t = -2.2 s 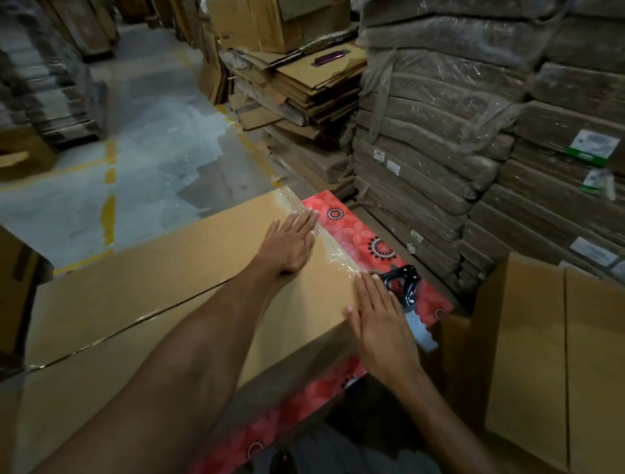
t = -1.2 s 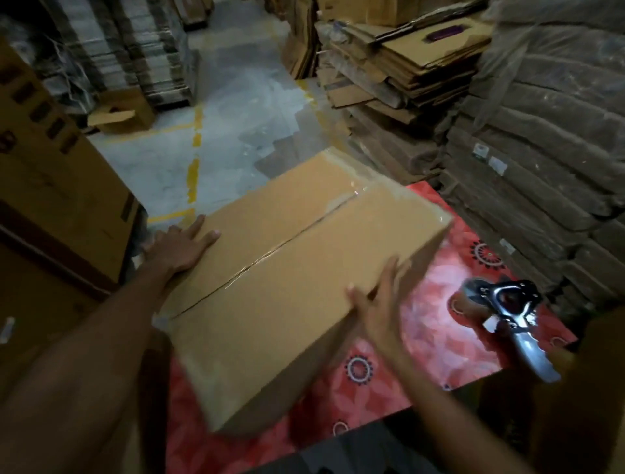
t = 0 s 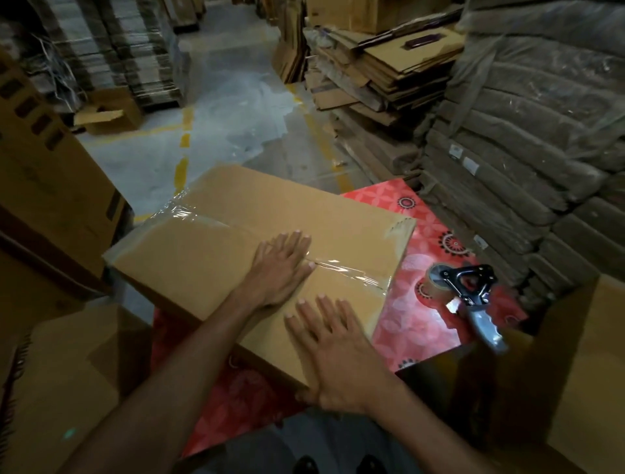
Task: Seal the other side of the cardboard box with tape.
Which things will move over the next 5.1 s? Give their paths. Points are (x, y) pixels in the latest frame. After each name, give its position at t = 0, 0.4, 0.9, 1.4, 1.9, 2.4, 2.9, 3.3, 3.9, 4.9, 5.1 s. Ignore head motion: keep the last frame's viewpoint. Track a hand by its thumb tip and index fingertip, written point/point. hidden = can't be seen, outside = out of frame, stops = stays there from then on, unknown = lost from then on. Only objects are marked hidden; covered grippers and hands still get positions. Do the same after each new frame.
wide brown cardboard box: (264, 259) (259, 282) (281, 287) (282, 271) (295, 257) (295, 257) (295, 257) (305, 251) (302, 275) (305, 262) (302, 266)
handheld tape dispenser: (469, 291) (469, 291) (470, 288) (465, 236) (416, 151) (396, 164) (394, 171) (388, 172) (395, 179) (453, 231) (454, 229)
left hand: (310, 264)/(307, 235) (329, 268)/(299, 249) (406, 252)/(390, 224) (395, 220)/(388, 209) (379, 155)/(387, 165) (348, 173)/(352, 164) (347, 156)/(345, 159) (347, 168)/(341, 170) (352, 187)/(350, 187) (407, 198)/(379, 174) (394, 209)/(385, 180)
right hand: (293, 397)/(290, 314) (405, 356)/(363, 309) (470, 318)/(488, 303) (468, 263)/(471, 268) (409, 189)/(412, 187) (390, 199)/(395, 195) (396, 199)/(398, 195) (393, 201)/(396, 196) (416, 213)/(416, 207) (483, 285)/(485, 282) (487, 286)/(489, 284)

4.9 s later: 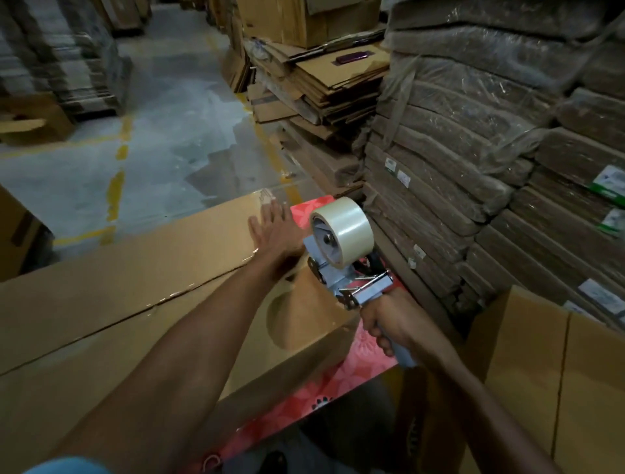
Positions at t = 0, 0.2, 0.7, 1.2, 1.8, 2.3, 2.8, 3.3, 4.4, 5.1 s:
wide brown cardboard box: (166, 318) (162, 323) (151, 343) (144, 357) (141, 358) (165, 330) (161, 306) (167, 295) (126, 352) (121, 414)
handheld tape dispenser: (347, 264) (346, 262) (374, 290) (392, 326) (413, 358) (381, 304) stops
left hand: (310, 226)/(283, 200) (297, 238)/(288, 207) (330, 278)/(336, 246) (343, 264)/(343, 269) (364, 312)/(353, 303) (370, 330)/(364, 294) (258, 199)/(257, 190) (262, 185)/(263, 196) (316, 279)/(316, 251) (275, 329)/(266, 290)
right hand: (367, 329)/(367, 326) (370, 330)/(370, 328) (402, 375)/(412, 390) (423, 413)/(428, 424) (407, 434)/(410, 440) (381, 356)/(385, 350) (272, 220)/(270, 210) (260, 212)/(271, 196) (312, 311)/(325, 276) (305, 367)/(362, 339)

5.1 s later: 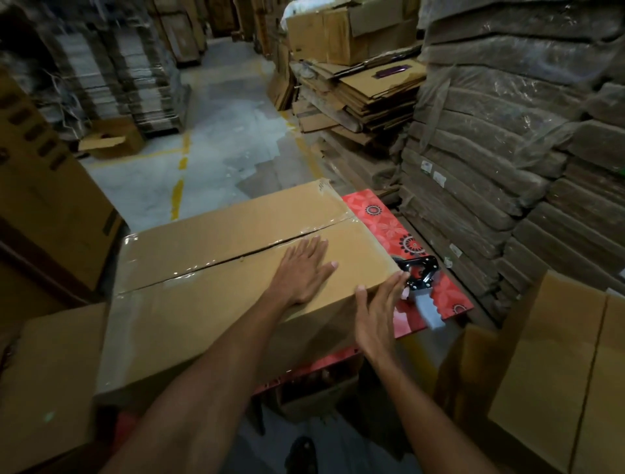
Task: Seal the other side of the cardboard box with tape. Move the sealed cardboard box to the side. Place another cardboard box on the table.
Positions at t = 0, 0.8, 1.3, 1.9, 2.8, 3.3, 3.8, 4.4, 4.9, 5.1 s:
wide brown cardboard box: (244, 283) (248, 276) (244, 266) (235, 279) (230, 250) (196, 253) outside outside hidden hidden
left hand: (333, 262)/(325, 238) (169, 297)/(142, 281) (170, 290)/(156, 268) (165, 294)/(158, 272) (133, 274)/(105, 274) (74, 311)/(41, 308) outside outside (396, 290)/(398, 284) (526, 327)/(527, 323)
right hand: (358, 283)/(402, 268) (253, 292)/(314, 278) (170, 292)/(163, 275) (282, 204)/(283, 194) (257, 242)/(280, 215) (238, 270)/(239, 272) outside (55, 355)/(56, 351) (455, 283)/(447, 274) outside

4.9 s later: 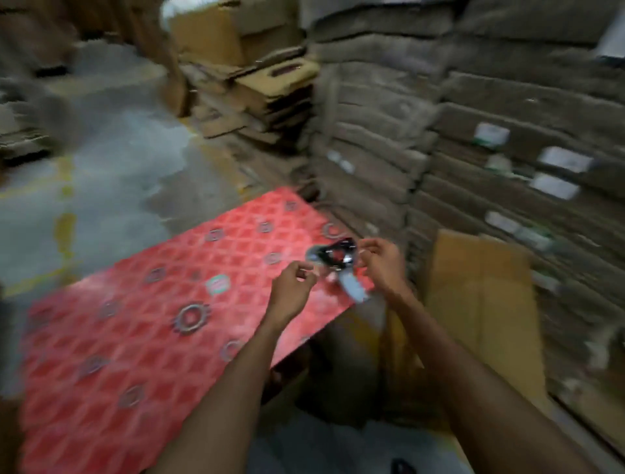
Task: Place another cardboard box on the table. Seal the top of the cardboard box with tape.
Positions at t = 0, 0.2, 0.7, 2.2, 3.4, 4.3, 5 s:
handheld tape dispenser: (338, 262) (338, 262) (338, 262) (338, 262) (334, 260) (238, 181) (207, 180)
long tan cardboard box: (483, 313) (483, 313) (486, 305) (190, 208) (209, 267) (288, 272) (288, 272)
left hand: (314, 278)/(315, 272) (424, 280)/(424, 277) (460, 355)/(441, 346) (134, 289)/(96, 308) (164, 284)/(125, 259) (193, 203)/(215, 220) (171, 197)/(166, 199)
right hand: (362, 258)/(355, 251) (495, 252)/(488, 246) (529, 366)/(533, 382) (251, 249)/(266, 214) (345, 293)/(350, 292) (261, 220)/(252, 217) (214, 213)/(216, 219)

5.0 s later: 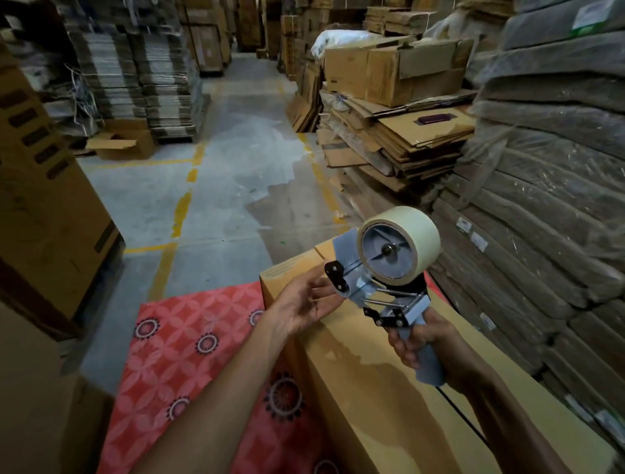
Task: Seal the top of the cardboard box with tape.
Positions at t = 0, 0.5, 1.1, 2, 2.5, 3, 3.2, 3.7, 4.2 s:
handheld tape dispenser: (388, 279) (367, 270) (355, 265) (384, 297) (388, 294) (438, 351) (446, 351) (403, 316) (460, 375)
long tan cardboard box: (410, 381) (410, 381) (394, 361) (409, 367) (403, 366) (396, 367) (391, 364) (352, 336) (356, 331)
left hand: (332, 277)/(334, 288) (306, 233)/(304, 236) (315, 248)/(313, 252) (327, 241)/(319, 240) (338, 276)/(323, 236) (347, 252)/(320, 237) (383, 302)/(353, 266) (345, 286)/(326, 248) (383, 300)/(352, 272)
right hand: (406, 349)/(388, 336) (377, 322)/(378, 322) (370, 313)/(377, 309) (406, 350)/(405, 354) (411, 356)/(410, 362) (475, 442)/(482, 440) (477, 438)/(483, 442) (424, 376)/(424, 387) (484, 440)/(500, 470)

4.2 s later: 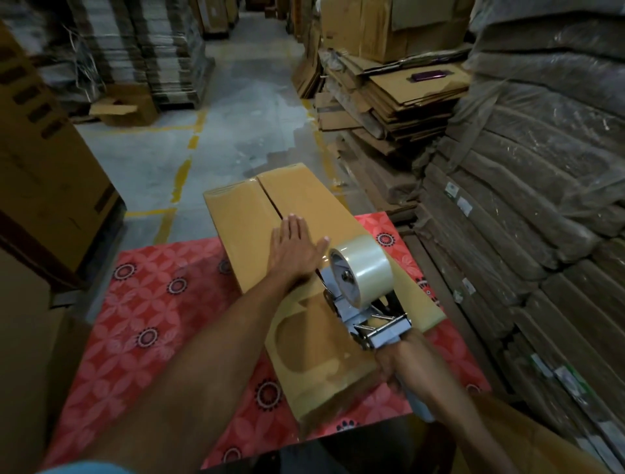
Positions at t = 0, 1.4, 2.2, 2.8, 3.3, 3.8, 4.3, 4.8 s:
handheld tape dispenser: (363, 296) (370, 303) (394, 374) (454, 385) (439, 337) (455, 329) stops
long tan cardboard box: (314, 279) (318, 285) (323, 295) (320, 289) (316, 286) (297, 266) (289, 242) (288, 236)
left hand: (323, 241)/(298, 216) (326, 291)/(320, 246) (371, 304)/(357, 265) (376, 331)/(375, 286) (366, 345)/(368, 293) (300, 248)/(299, 224) (258, 177)/(256, 165) (262, 159)/(255, 171)
right hand: (384, 354)/(384, 373) (409, 390)/(407, 409) (422, 472)/(428, 468) (432, 457)/(435, 463) (428, 384)/(441, 388) (353, 258)/(347, 252) (260, 191)/(261, 181) (251, 192)/(261, 176)

